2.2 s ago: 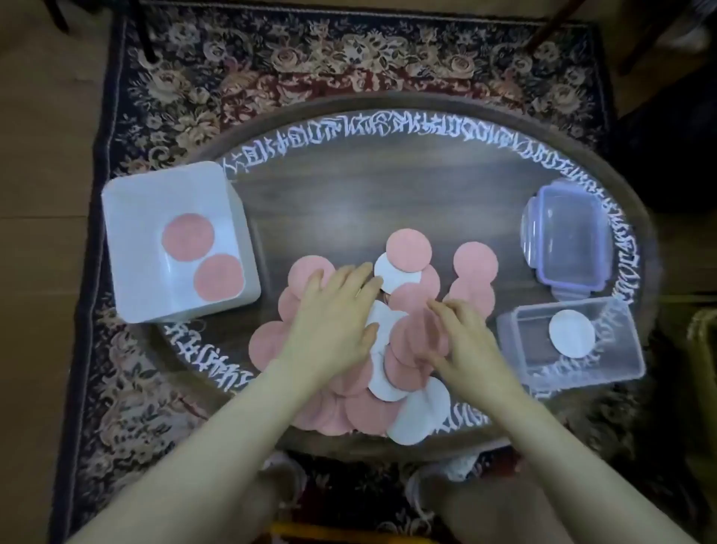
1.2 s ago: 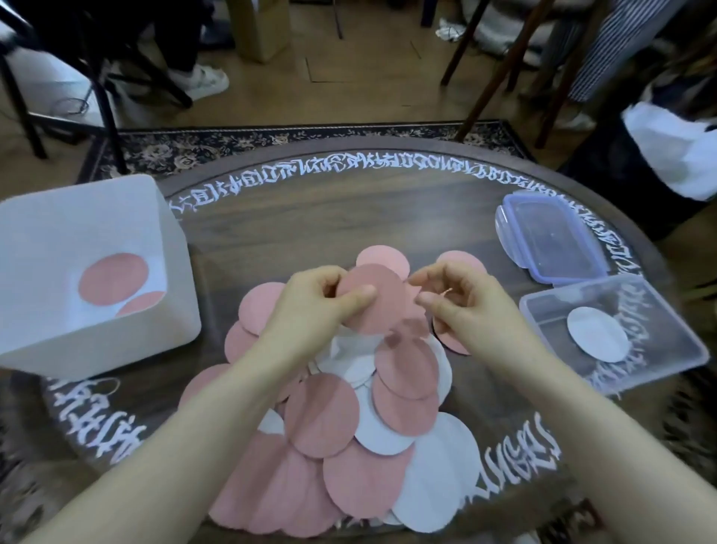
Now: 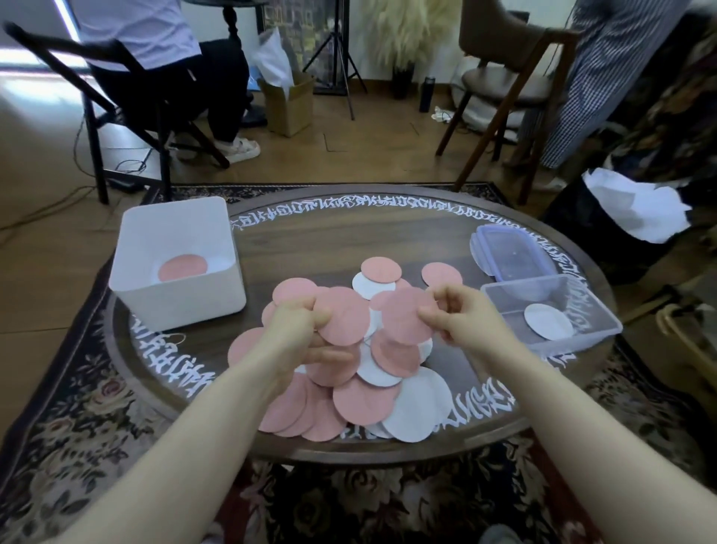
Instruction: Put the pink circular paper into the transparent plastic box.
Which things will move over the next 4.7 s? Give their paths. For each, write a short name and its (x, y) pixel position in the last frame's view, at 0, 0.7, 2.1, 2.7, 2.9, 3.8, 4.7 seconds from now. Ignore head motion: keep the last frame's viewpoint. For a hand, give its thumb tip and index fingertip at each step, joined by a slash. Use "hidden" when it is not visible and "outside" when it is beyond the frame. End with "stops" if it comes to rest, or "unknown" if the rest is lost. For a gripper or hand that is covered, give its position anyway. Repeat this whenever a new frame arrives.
pink paper circle: (408, 316) (375, 318) hidden hidden hidden hidden hidden
pink paper circle: (395, 352) (395, 352) (367, 336) (380, 347) (381, 350) (528, 290) (481, 348)
transparent plastic box: (551, 316) (551, 316) (551, 316) (551, 316) (551, 316) (539, 322) (513, 341)
left hand: (326, 315)/(342, 312) (358, 312)/(361, 314) (369, 334)/(365, 325) (370, 342)/(367, 347) (373, 344)/(371, 348) (491, 327)/(487, 295) (449, 373)/(469, 351)
right hand: (421, 313)/(425, 308) (390, 320)/(397, 323) (385, 342)/(379, 344) (396, 353)/(395, 352) (394, 355)/(396, 355) (547, 293)/(558, 283) (499, 352)/(500, 341)

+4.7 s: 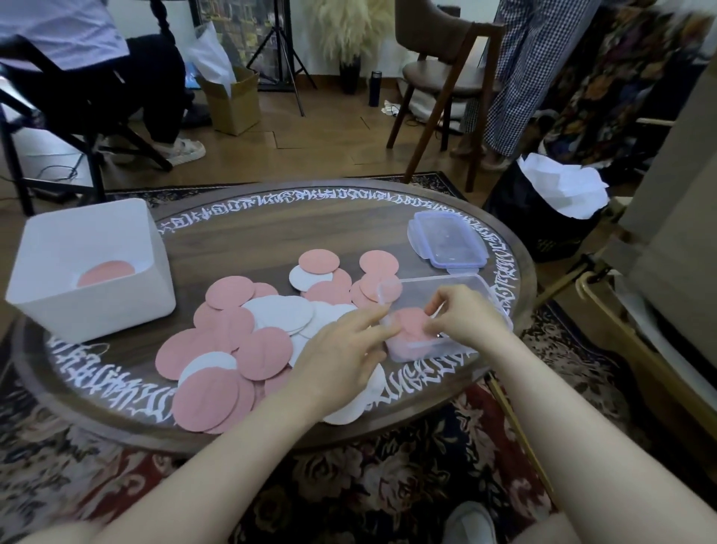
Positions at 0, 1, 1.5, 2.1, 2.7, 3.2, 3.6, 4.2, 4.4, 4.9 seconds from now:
pink paper circle: (264, 353) (261, 353) (260, 347) (236, 341) (252, 326) (206, 289) (210, 296) (219, 300) (219, 301) (242, 312)
pink paper circle: (285, 386) (285, 386) (285, 386) (285, 390) (269, 327) (218, 288) (220, 296) (229, 300) (231, 303) (250, 314)
pink paper circle: hidden hidden hidden hidden (296, 371) (296, 371) (296, 371) (294, 366) (309, 361) (290, 307)
left hand: (378, 352)/(397, 330) (252, 358)/(257, 316) (257, 346)/(263, 299) (230, 334)/(239, 330) (246, 307)/(267, 309) (216, 285)/(214, 284) (212, 293)/(217, 288) (223, 298)/(230, 294) (227, 300)/(233, 295) (242, 309)/(251, 307)
right hand: (429, 329)/(429, 318) (300, 371)/(332, 342) (296, 375)/(323, 333) (300, 392)/(328, 378) (290, 329)/(301, 325) (311, 334)/(314, 322) (286, 404)/(285, 353) (279, 387)/(296, 363) (300, 369)/(302, 367) (309, 319)/(302, 313)

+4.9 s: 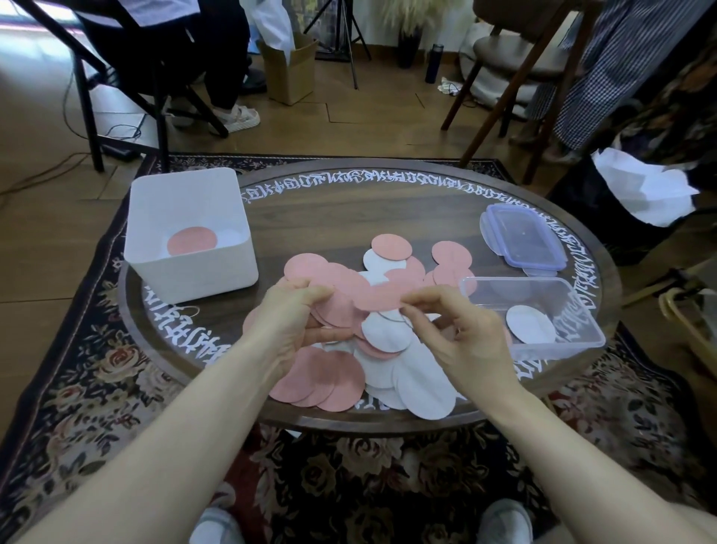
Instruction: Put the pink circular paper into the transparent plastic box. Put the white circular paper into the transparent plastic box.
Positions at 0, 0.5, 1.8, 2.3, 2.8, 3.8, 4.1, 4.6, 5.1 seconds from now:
pink paper circle: (333, 294) (354, 299) hidden hidden hidden hidden hidden hidden hidden
pink paper circle: (344, 297) (365, 302) hidden hidden hidden hidden hidden hidden hidden
pink paper circle: (387, 295) (390, 303) (394, 327) (401, 308) (519, 295) (496, 336) stops
white paper circle: (426, 381) (426, 381) (426, 381) (426, 381) (426, 381) (426, 381) (423, 379) (410, 353) (365, 312)
left hand: (332, 290)/(337, 289) (366, 284)/(375, 288) (392, 330)/(393, 316) (391, 308)/(390, 309) (465, 366)/(466, 327) (396, 331)/(407, 293) (360, 344)/(370, 312) (401, 337)/(398, 318) (357, 308)/(362, 305)
right hand: (407, 310)/(404, 303) (402, 313)/(405, 294) (409, 337)/(409, 328) (417, 319)/(424, 311) (536, 301)/(543, 292) (481, 303)/(477, 294) (412, 405)/(432, 355) (429, 346)/(434, 345) (408, 400)/(419, 344)

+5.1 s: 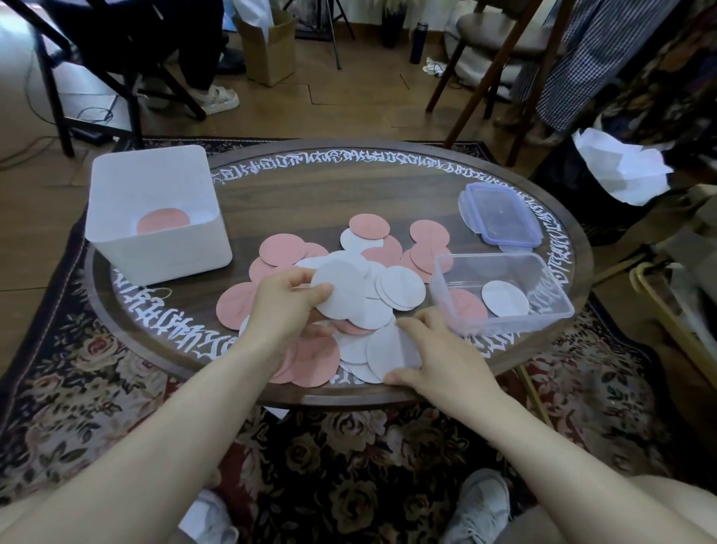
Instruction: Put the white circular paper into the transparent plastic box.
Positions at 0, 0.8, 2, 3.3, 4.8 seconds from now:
white paper circle: (338, 289) (362, 307) (360, 304) hidden hidden
white paper circle: (393, 352) (373, 311) (369, 306) hidden hidden
white paper circle: hidden hidden (381, 309) (367, 312) (505, 303)
left hand: (330, 285)/(335, 282) (359, 295)/(364, 298) (356, 293)/(361, 295) (347, 306)/(343, 311) (435, 335)/(460, 323)
right hand: (382, 374)/(394, 320) (398, 310)/(402, 311) (401, 314)/(398, 312) (384, 314)/(385, 310) (495, 298)/(487, 290)

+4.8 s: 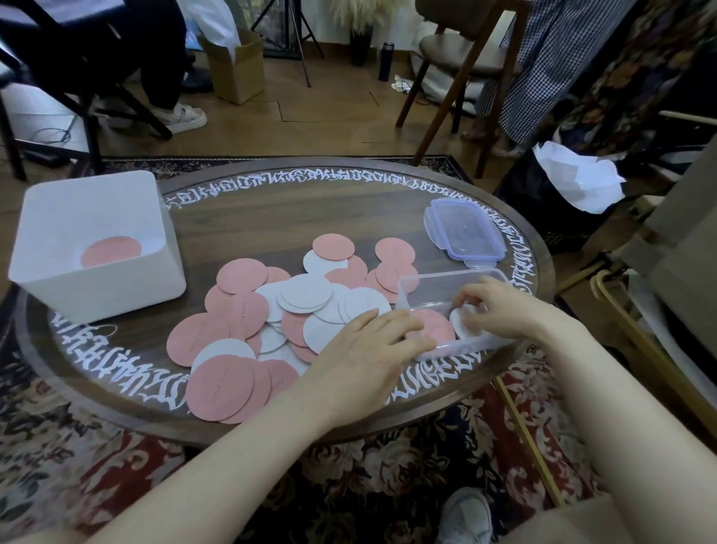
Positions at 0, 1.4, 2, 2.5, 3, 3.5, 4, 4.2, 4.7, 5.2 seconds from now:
white paper circle: (366, 306) (366, 306) (342, 335) (274, 317) (278, 305) (289, 308) (252, 301) (252, 303) (291, 310) hidden
white paper circle: hidden hidden hidden (337, 349) (350, 333) (308, 317) (270, 299) (269, 302) (301, 313) hidden
white paper circle: hidden hidden hidden hidden (323, 347) (323, 347) (325, 342) (332, 330) (325, 311) (323, 327)
left hand: (397, 362)/(424, 346) (280, 352)/(298, 320) (296, 331)/(301, 337) (282, 309)/(278, 313) (259, 302)/(273, 296) (294, 310)/(294, 302) (252, 298)/(252, 290) (252, 300)/(251, 289) (292, 303)/(300, 295) (303, 320)/(286, 325)
right hand: (461, 315)/(453, 307) (351, 327)/(358, 287) (315, 362)/(331, 297) (325, 367)/(346, 314) (369, 326)/(364, 327) (331, 313)/(338, 322) (321, 365)/(334, 337) (345, 350)/(342, 346) (349, 311)/(354, 328) (340, 329)/(343, 332)

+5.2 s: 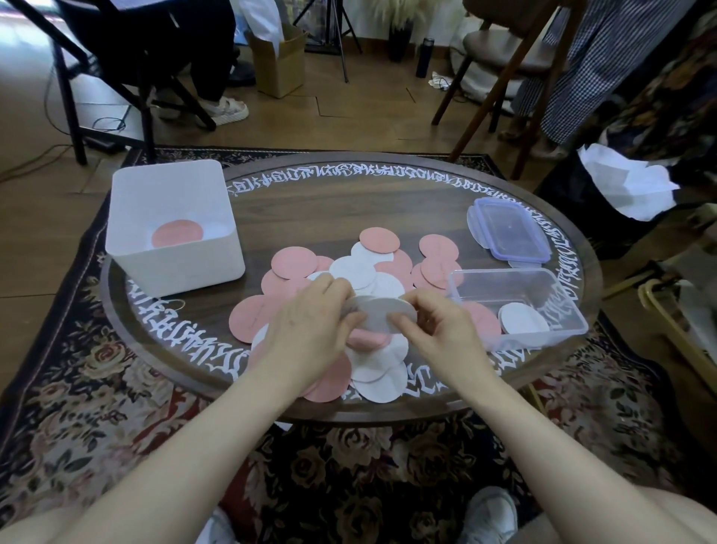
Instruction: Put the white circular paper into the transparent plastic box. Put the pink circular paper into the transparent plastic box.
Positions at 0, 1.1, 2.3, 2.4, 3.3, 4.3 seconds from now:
white paper circle: (380, 314) (522, 288) (525, 316) stops
left hand: (359, 307)/(344, 310) (444, 378)/(463, 320) (439, 374)/(471, 330) (439, 372)/(471, 330) (429, 371)/(466, 328) (334, 325)/(347, 303)
right hand: (392, 318)/(395, 321) (536, 285)/(542, 277) (558, 304)/(551, 294) (556, 303)/(549, 287) (511, 290)/(499, 284) (365, 339)/(386, 314)

